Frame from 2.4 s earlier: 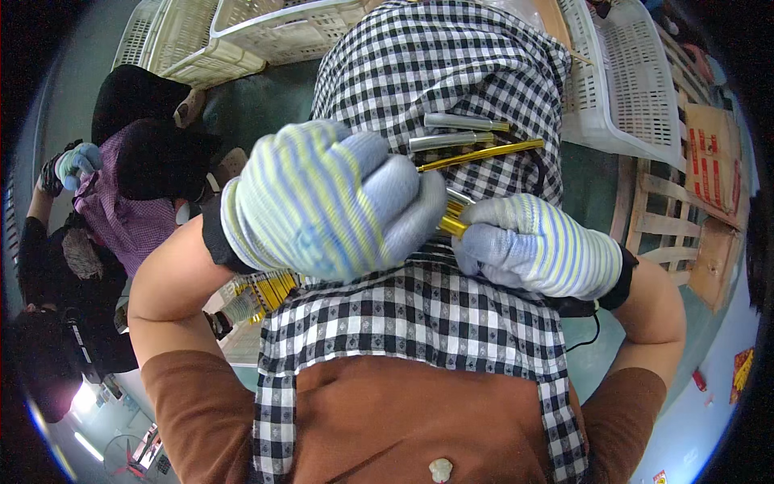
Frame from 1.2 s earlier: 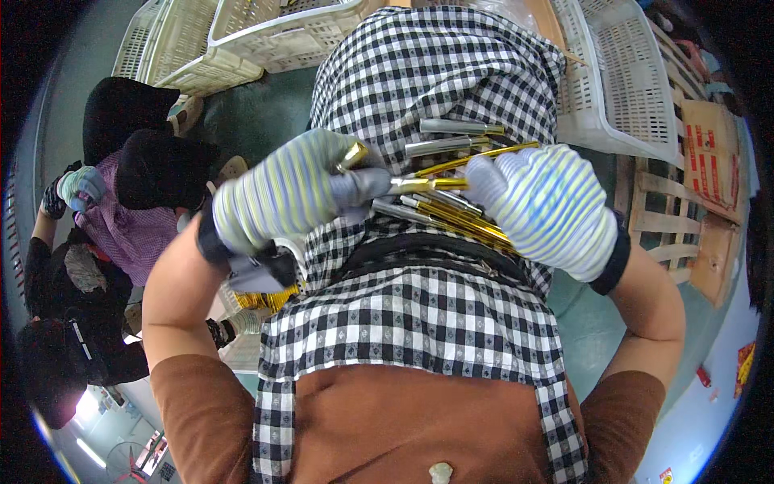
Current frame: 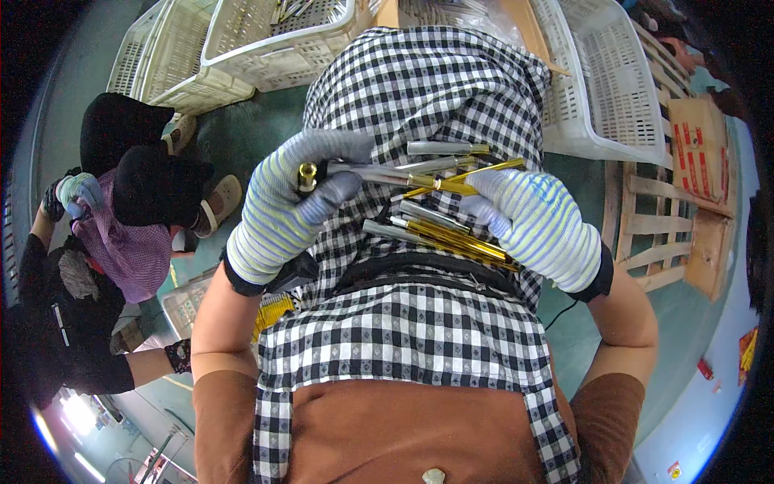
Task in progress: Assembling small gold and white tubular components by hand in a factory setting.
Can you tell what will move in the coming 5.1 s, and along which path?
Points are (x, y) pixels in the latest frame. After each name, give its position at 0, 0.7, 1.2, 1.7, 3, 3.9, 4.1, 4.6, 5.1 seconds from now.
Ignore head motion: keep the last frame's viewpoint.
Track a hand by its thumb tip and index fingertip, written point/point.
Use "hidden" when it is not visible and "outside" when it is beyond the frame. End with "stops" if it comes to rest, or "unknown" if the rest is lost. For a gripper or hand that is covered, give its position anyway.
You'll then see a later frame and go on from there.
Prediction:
bunch of silver tubes with gold tips: (307, 177) (293, 155) (288, 154) (276, 155) (298, 163) (292, 164) (298, 161) (282, 168) (290, 164)
silver tube with gold tip: (385, 175) (370, 169) (358, 163) (363, 166) (360, 175) (349, 173) (355, 170) (348, 177) (352, 184)
gold tube with white tip: (462, 186) (448, 178) (445, 174) (441, 178) (434, 183) (415, 178) (419, 176) (419, 182) (416, 184)
left hand: (360, 168)/(363, 151) (345, 159)/(335, 152) (329, 151)/(329, 139) (322, 142)/(321, 129) (328, 155)/(331, 178) (333, 157)/(328, 169) (339, 164)/(330, 169) (324, 165)/(321, 168) (326, 165)/(319, 187)
right hand: (467, 205)/(474, 188) (463, 192)/(475, 179) (459, 191)/(467, 170) (460, 195)/(461, 171) (460, 194)/(464, 177) (442, 187)/(445, 171) (444, 186)/(445, 173) (446, 190)/(455, 176) (447, 193)/(447, 169)

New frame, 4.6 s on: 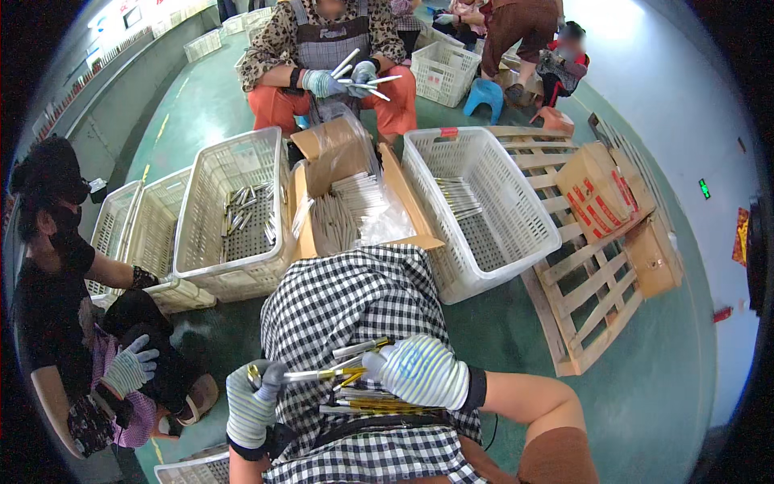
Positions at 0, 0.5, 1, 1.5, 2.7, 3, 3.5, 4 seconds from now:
bunch of silver tubes with gold tips: (254, 374) (259, 370) (269, 410) (313, 429) (334, 424) (332, 427) (227, 366) (275, 422)
silver tube with gold tip: (302, 376) (306, 381) (306, 383) (319, 391) (342, 407) (344, 403) (254, 371) hidden
gold tube with white tip: (353, 370) (351, 373) (356, 378) (359, 389) (372, 402) (374, 402) (436, 335) hidden
left hand: (283, 370)/(282, 372) (285, 370)/(283, 385) (283, 390)/(284, 380) (309, 401)/(313, 375) (322, 417)/(323, 400) (325, 417)/(329, 396) (255, 379)/(249, 377) (290, 423)/(280, 408)
right hand: (373, 371)/(378, 358) (375, 372)/(371, 356) (378, 383)/(379, 371) (374, 390)/(372, 382) (387, 408)/(391, 402) (387, 409)/(387, 409) (399, 364)/(390, 344) (359, 375)/(345, 350)

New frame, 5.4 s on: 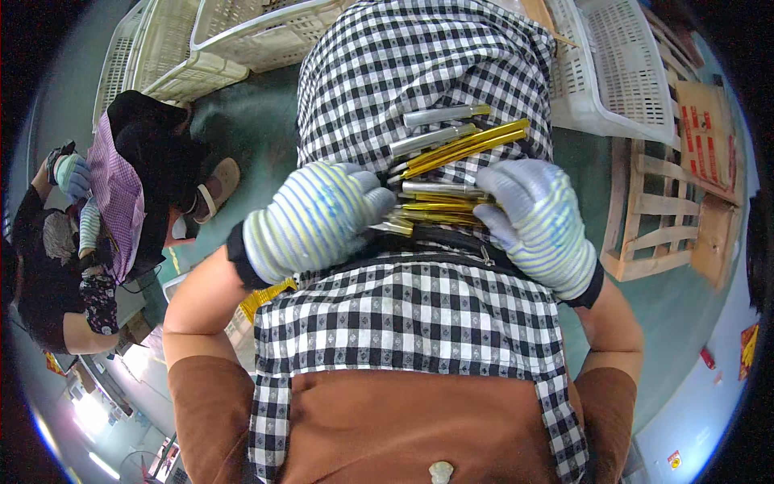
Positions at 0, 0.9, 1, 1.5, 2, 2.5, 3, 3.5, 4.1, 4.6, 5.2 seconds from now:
bunch of silver tubes with gold tips: (389, 225) (288, 169) (319, 192) (316, 214) (345, 228) (363, 199) (288, 188) (343, 161) (458, 153) (427, 205) (427, 205)
gold tube with white tip: (447, 198) (563, 139) (544, 154) (442, 188) (483, 212) hidden hidden hidden hidden hidden hidden
bundle of gold tubes with white tips: (445, 214) (445, 214) (445, 214) (445, 214) (445, 214) (430, 210) (449, 211) (421, 201) (625, 155) (506, 125) (305, 135)
left hand: (365, 224)/(381, 203) (313, 196)/(312, 182) (322, 210)/(323, 188) (321, 230)/(322, 196) (341, 228)/(342, 196) (360, 201)/(355, 169) (305, 178)/(295, 160) (353, 153)/(336, 135) (438, 178)/(443, 136) (460, 168)/(452, 82) (351, 141)/(361, 138)
right hand: (488, 214)/(485, 181) (562, 160)/(560, 148) (549, 168)/(550, 153) (472, 218)/(464, 191) (483, 225)/(488, 206) (470, 218)/(463, 198) (479, 203)/(469, 177) (456, 187)/(453, 171) (570, 163)/(560, 141) (479, 125)/(483, 110) (366, 205)/(353, 145)

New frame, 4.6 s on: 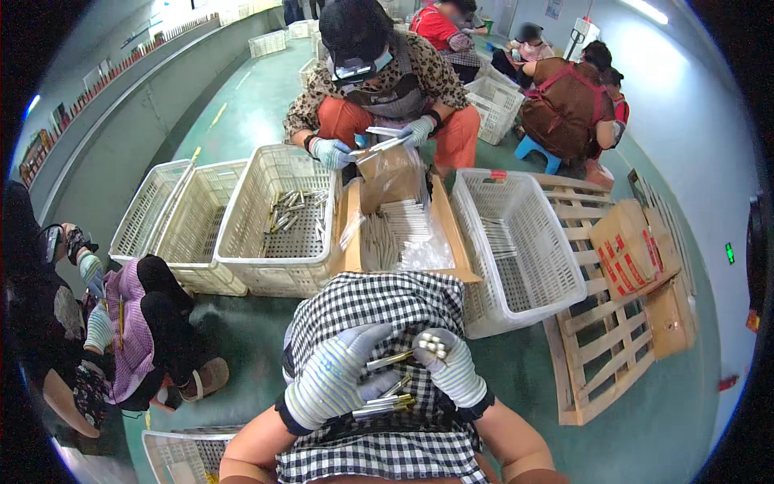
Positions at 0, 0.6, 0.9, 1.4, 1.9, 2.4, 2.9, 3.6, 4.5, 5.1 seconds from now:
bundle of gold tubes with white tips: (432, 347) (307, 357) (234, 371) (211, 413) (218, 459) (265, 480) (301, 469) outside outside outside
left hand: (398, 381)/(390, 330) (335, 366)/(339, 365) (203, 343)/(214, 336) (188, 388)/(192, 381) (197, 436)/(203, 441) (256, 468)/(260, 470) (311, 474)/(310, 473) outside (339, 471)/(340, 466) (326, 477)/(325, 473)
right hand: (415, 351)/(416, 340) (340, 405)/(332, 368) (390, 311)/(398, 285) (407, 271)/(412, 265) (413, 276)/(414, 273) (471, 258)/(474, 245) (461, 262)/(461, 252) (465, 241)/(461, 249) (443, 274)/(442, 272) (439, 300)/(438, 278)

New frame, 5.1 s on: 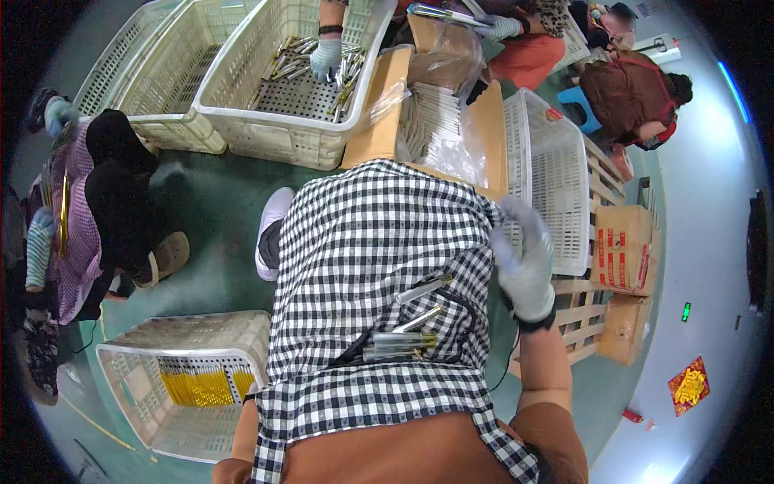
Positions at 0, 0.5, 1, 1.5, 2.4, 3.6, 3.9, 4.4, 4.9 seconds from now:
bunch of silver tubes with gold tips: (402, 346) (397, 336) (393, 328) (401, 328) (422, 329) (381, 364) (396, 313) (474, 155) (452, 120)
left hand: (279, 367)/(278, 362) (234, 364)/(232, 364) (220, 362)/(215, 362) (396, 337)/(439, 310) (431, 342)/(436, 301) (391, 391)/(403, 377) (409, 356)/(414, 313) (507, 197)/(501, 166) (457, 177)/(449, 165)
right hand: (491, 235)/(498, 210) (387, 347)/(379, 322) (409, 317)/(402, 293) (394, 329)/(393, 318) (474, 320)/(451, 255) (392, 336)/(389, 324) (446, 275)/(441, 241) (481, 124)/(475, 116) (455, 123)/(419, 82)

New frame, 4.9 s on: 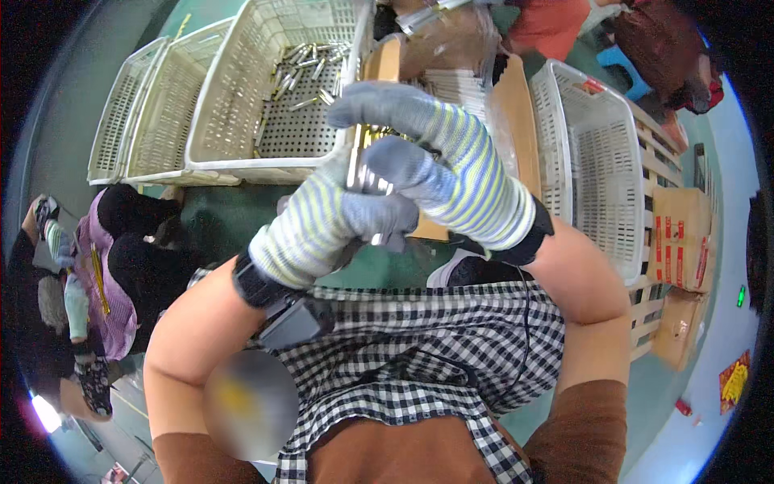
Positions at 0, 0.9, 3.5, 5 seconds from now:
bunch of silver tubes with gold tips: (373, 163) (304, 116) (257, 98) (255, 38)
bundle of white tubes: hidden hidden (464, 172) (523, 86)
left hand: (417, 219)/(418, 195) (381, 160)/(357, 123) (325, 146)/(297, 87) (289, 69)/(317, 43)
right hand: (372, 168)/(343, 109) (432, 182)/(428, 177) (468, 191)/(456, 169) (500, 67)/(510, 63)

